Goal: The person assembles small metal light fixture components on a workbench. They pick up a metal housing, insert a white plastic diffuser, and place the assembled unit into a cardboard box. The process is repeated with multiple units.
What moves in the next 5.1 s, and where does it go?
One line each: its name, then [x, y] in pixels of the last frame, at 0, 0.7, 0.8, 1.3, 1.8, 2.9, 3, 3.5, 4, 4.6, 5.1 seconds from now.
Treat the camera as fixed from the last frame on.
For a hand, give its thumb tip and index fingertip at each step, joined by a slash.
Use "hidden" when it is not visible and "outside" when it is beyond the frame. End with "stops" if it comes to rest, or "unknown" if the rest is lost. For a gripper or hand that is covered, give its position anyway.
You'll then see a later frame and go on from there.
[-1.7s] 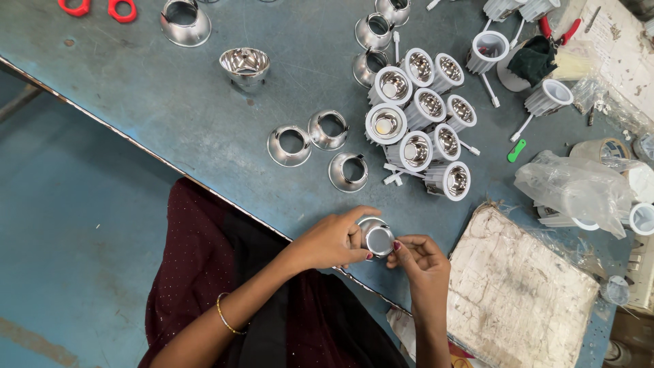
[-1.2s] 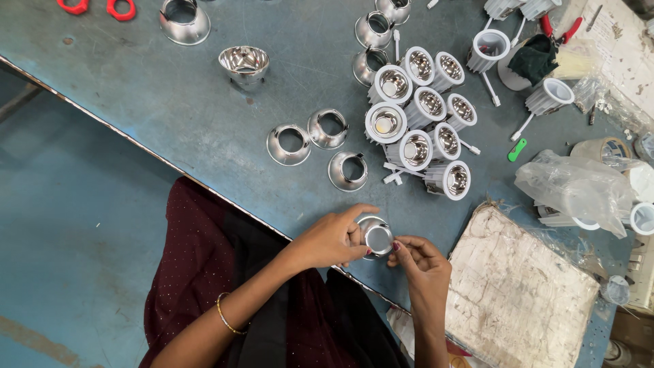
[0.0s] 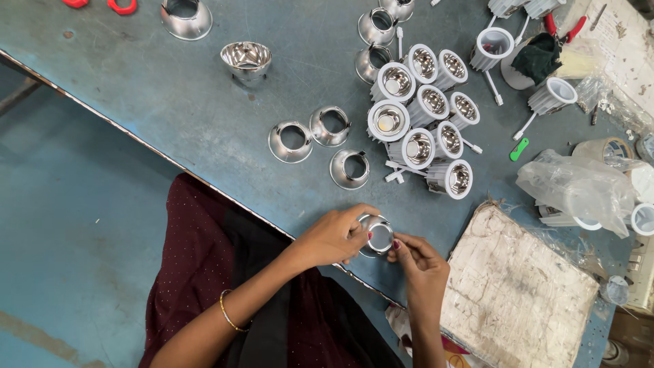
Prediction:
large chrome reflector cone: [376, 235] [376, 236] [374, 236] [375, 236] [374, 234] [387, 226] [405, 219] stops
large chrome reflector cone: [349, 169] [349, 169] [349, 169] [349, 169] [349, 169] [349, 169] [349, 169] [349, 169] [350, 163] [344, 212] [348, 215]
small translucent diffuser film: [380, 238] [381, 239] [380, 239] [379, 237] [379, 235] [392, 227] [409, 222] stops
small translucent diffuser film: hidden hidden hidden hidden hidden hidden hidden [351, 214] [380, 213] [360, 212] [355, 216]
left hand: [370, 235]/[378, 215] [374, 237]/[372, 216] [373, 236]/[371, 216] [373, 239]/[370, 218] [372, 230]/[370, 209] [360, 203]/[359, 201] [347, 187]/[350, 187] [349, 179]/[355, 184] [350, 180]/[347, 162] [351, 232]/[344, 176] [356, 240]/[350, 179]
right hand: [398, 245]/[396, 235] [395, 260]/[388, 235] [401, 252]/[391, 235] [385, 243]/[393, 222] [390, 228]/[395, 216] [372, 232]/[400, 227] [377, 234]/[400, 228] [345, 236]/[351, 215] [385, 218]/[381, 208] [376, 214]/[375, 200] [371, 213]/[367, 209]

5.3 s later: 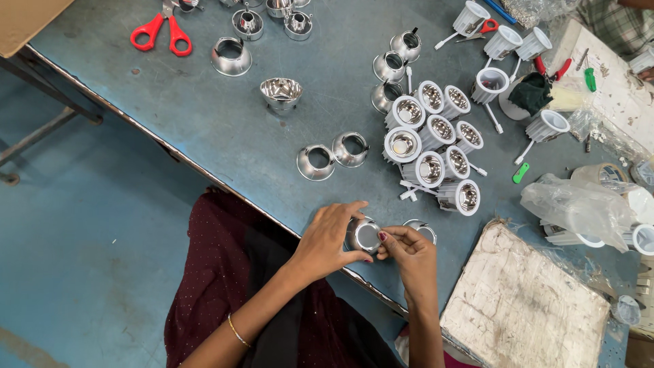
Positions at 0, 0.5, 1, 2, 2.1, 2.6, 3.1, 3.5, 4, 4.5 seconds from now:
small chrome reflector with mounting posts: [247, 24] [247, 24] [247, 24] [247, 24] [247, 24] [250, 17] hidden hidden hidden [350, 227]
small chrome reflector with mounting posts: [298, 26] [298, 26] [298, 26] [298, 26] [298, 26] [298, 26] [300, 28] [308, 11] [325, 187] [336, 184]
left hand: [371, 262]/[364, 203] [372, 264]/[366, 204] [363, 239]/[357, 189] [260, 67]/[246, 42] [251, 50]/[237, 26] [291, 39]/outside [300, 42]/[304, 13] [311, 29]/[307, 4] [310, 193]/[330, 174] [332, 195]/[343, 175]
right hand: [383, 235]/[380, 232] [385, 237]/[383, 233] [390, 251]/[385, 240] [396, 242]/[392, 232] [397, 239]/[393, 229] [399, 233]/[397, 222] [395, 221]/[395, 211] [402, 219]/[401, 208] [399, 224]/[397, 211] [344, 245]/[358, 207]

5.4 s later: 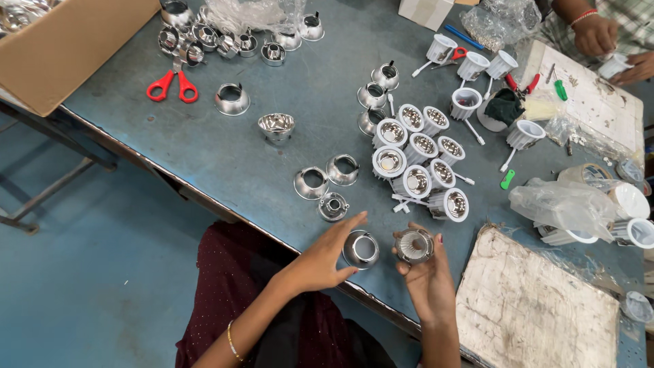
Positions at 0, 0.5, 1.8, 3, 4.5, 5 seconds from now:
large chrome reflector cone: [361, 248] [363, 254] [370, 263] [373, 255] [371, 243] [367, 251]
small chrome reflector with mounting posts: [414, 245] [399, 248] [373, 260] [376, 251] [372, 240] [368, 247]
left hand: [357, 271]/[363, 211] [367, 279]/[363, 209] [384, 282]/[381, 242] [386, 272]/[383, 232] [385, 261]/[380, 228] [383, 270]/[380, 233]
right hand: [441, 236]/[412, 224] [390, 262]/[407, 226] [373, 285]/[389, 249] [468, 225]/[463, 179] [374, 262]/[387, 240] [366, 272]/[379, 245]

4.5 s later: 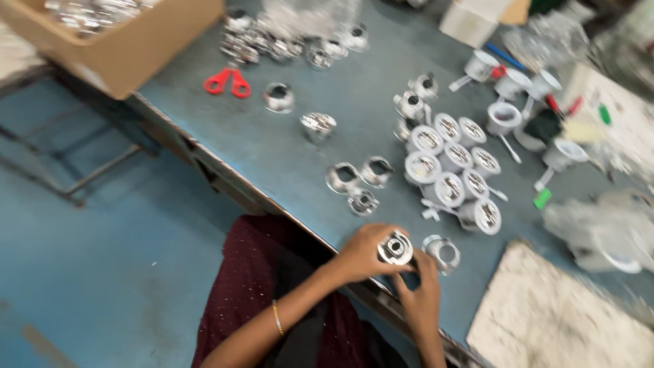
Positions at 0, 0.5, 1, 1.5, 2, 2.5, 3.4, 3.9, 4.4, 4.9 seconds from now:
large chrome reflector cone: [393, 251] [389, 259] [390, 260] [390, 264] [400, 272] [397, 272] [212, 141] outside hidden hidden
small chrome reflector with mounting posts: [395, 247] [391, 255] [393, 256] [393, 260] [397, 270] [396, 270] [221, 139] outside hidden hidden
left hand: [407, 271]/[404, 237] [404, 279]/[403, 242] [406, 277]/[402, 243] [404, 279]/[398, 246] [421, 286]/[408, 249] [419, 288]/[410, 250] [199, 128]/[205, 122] [153, 5]/outside [280, 82]/[274, 60] [341, 176]/[343, 152]
right hand: [394, 272]/[409, 251] [386, 280]/[402, 254] [383, 283]/[399, 260] [388, 286]/[401, 260] [430, 270]/[403, 251] [422, 256]/[407, 246] [408, 217]/[416, 209] unknown

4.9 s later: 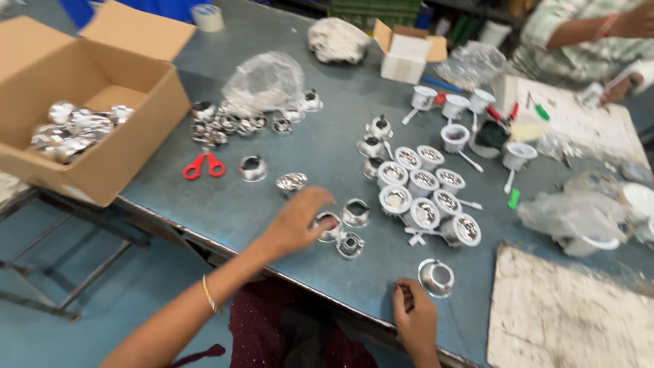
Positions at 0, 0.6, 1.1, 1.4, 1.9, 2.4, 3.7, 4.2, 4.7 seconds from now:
large chrome reflector cone: [436, 277] [407, 285] [387, 290] [378, 292] [377, 294] [382, 294] [380, 292] [385, 292] [371, 292]
small chrome reflector with mounting posts: [349, 244] [366, 266] [397, 287] [400, 293] [384, 294] [385, 294] [385, 291] [384, 289] [373, 287]
small translucent diffuser film: [440, 275] [405, 287] [389, 292] [378, 296] hidden hidden hidden hidden hidden
left hand: [328, 222]/[324, 198] [360, 294]/[353, 250] [380, 329]/[371, 271] [382, 332]/[362, 260] [376, 330]/[366, 265] [387, 342]/[371, 267] [395, 316]/[388, 276] [410, 301]/[390, 267] [403, 291]/[383, 264]
right hand: [397, 290]/[398, 284] [390, 311]/[416, 279] [374, 313]/[392, 276] [387, 323]/[394, 276] [370, 325]/[381, 278] [379, 334]/[389, 271] [408, 241]/[391, 220] [423, 278]/[388, 269] [407, 268]/[380, 264]

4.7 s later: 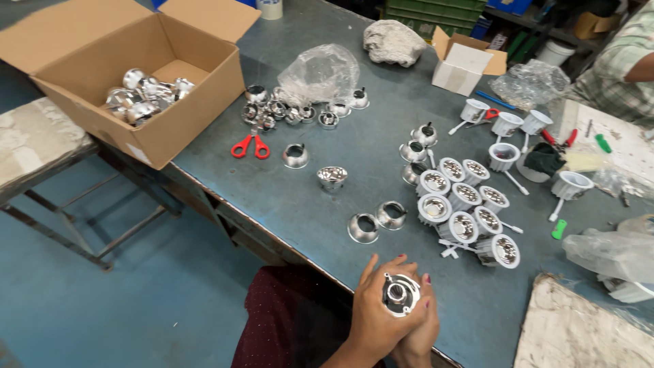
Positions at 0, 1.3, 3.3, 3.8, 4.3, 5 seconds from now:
large chrome reflector cone: [401, 297] [385, 285] hidden hidden hidden hidden
small chrome reflector with mounting posts: [399, 293] [387, 308] hidden hidden hidden hidden
left hand: [426, 304]/[408, 273] [377, 312]/[377, 270] [307, 94]/[307, 92] [296, 96]/[295, 93] [307, 91]/[308, 85] [323, 210]/[329, 197]
right hand: [429, 282]/[402, 273] [406, 308]/[397, 275] unknown

